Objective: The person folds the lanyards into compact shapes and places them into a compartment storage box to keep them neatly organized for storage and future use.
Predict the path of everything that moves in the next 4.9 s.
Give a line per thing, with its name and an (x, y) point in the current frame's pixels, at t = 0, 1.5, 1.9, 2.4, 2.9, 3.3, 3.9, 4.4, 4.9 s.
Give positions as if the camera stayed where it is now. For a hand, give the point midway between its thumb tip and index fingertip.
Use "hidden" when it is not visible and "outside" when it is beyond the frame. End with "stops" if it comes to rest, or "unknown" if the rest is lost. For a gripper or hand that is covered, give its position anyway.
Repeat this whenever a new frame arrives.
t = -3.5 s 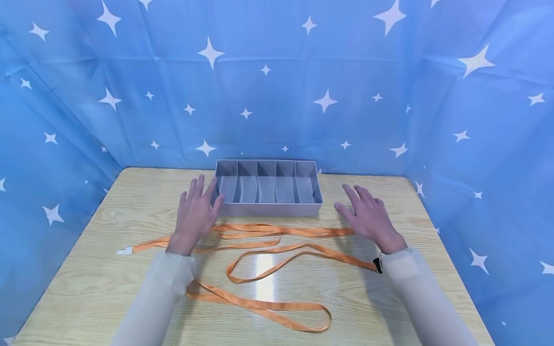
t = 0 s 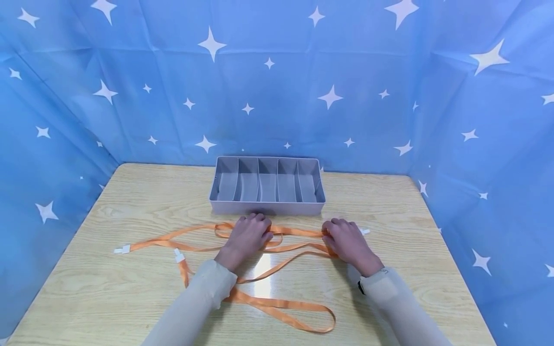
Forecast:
orange lanyard with white clip: (287, 231) (296, 233) (292, 231) (291, 223) (296, 212) (296, 206) (299, 210) (302, 205) (302, 201)
left hand: (276, 233) (297, 238) (293, 236) (293, 225) (298, 216) (300, 210) (303, 218) (310, 212) (312, 203)
right hand: (331, 236) (330, 231) (329, 230) (328, 224) (327, 219) (324, 219) (331, 210) (329, 212) (320, 220)

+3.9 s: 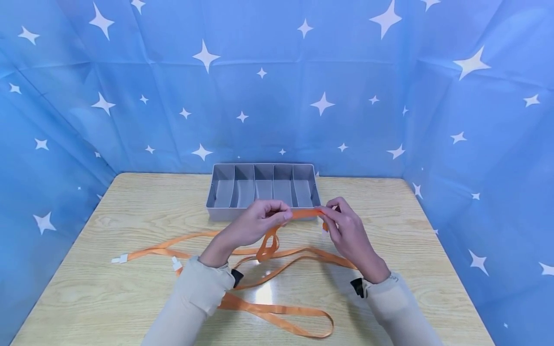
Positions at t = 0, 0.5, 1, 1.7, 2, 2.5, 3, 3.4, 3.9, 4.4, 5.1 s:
left hand: (297, 221) (303, 215) (305, 206) (305, 198) (306, 196) (307, 196) (306, 195) (307, 195) (308, 195) (302, 191) (286, 178)
right hand: (325, 213) (323, 215) (314, 223) (301, 224) (300, 224) (302, 223) (291, 229) (288, 229) (291, 225) (290, 228) (290, 238)

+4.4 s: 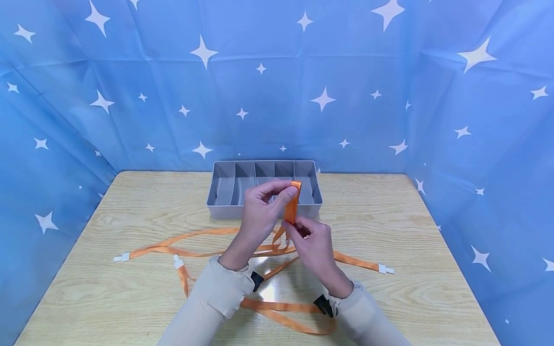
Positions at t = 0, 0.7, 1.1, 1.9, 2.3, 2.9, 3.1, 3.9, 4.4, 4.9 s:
orange lanyard with white clip: (292, 210) (286, 216) (284, 221) (294, 226) (300, 221) (302, 212) (304, 210) (304, 208) (306, 206) (311, 209)
left hand: (302, 189) (286, 176) (282, 176) (288, 193) (294, 202) (300, 209) (302, 215) (315, 228) stops
right hand: (291, 226) (291, 236) (291, 243) (301, 238) (307, 227) (312, 213) (313, 208) (310, 207) (311, 208) (321, 203)

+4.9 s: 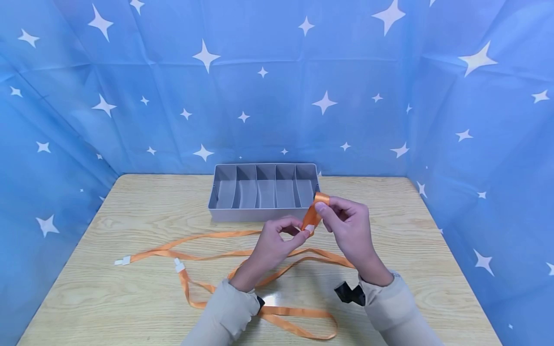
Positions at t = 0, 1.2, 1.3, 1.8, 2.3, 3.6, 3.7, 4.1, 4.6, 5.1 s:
orange lanyard with white clip: (313, 212) (304, 205) (304, 205) (303, 206) (302, 210) stops
left hand: (317, 233) (305, 231) (304, 230) (303, 226) (302, 222) stops
right hand: (323, 206) (325, 201) (324, 201) (320, 205) (309, 219) (300, 228) (300, 229) (303, 233) stops

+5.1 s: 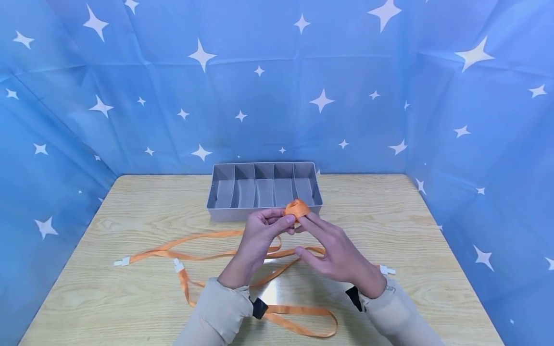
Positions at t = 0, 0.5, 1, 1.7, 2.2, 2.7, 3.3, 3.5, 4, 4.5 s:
orange lanyard with white clip: (297, 210) (302, 210) (304, 210) (302, 207) (302, 208) (297, 212) (298, 212) (298, 213) (291, 209) (285, 207)
right hand: (300, 232) (311, 219) (313, 221) (310, 222) (321, 206) (311, 213) (306, 221) (306, 222) (306, 223) (315, 215)

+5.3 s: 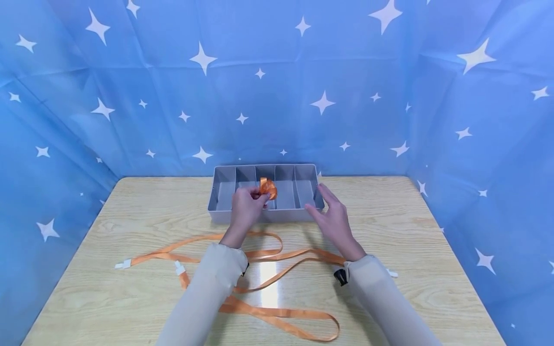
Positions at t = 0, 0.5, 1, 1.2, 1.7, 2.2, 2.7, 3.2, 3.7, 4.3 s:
left hand: (276, 194) (273, 194) (275, 197) (275, 199) (277, 197) (278, 198) (274, 209) (258, 223) (242, 236) (235, 242)
right hand: (319, 195) (316, 195) (316, 195) (316, 195) (316, 196) (315, 195) (315, 196) (298, 218) (289, 232) (282, 239)

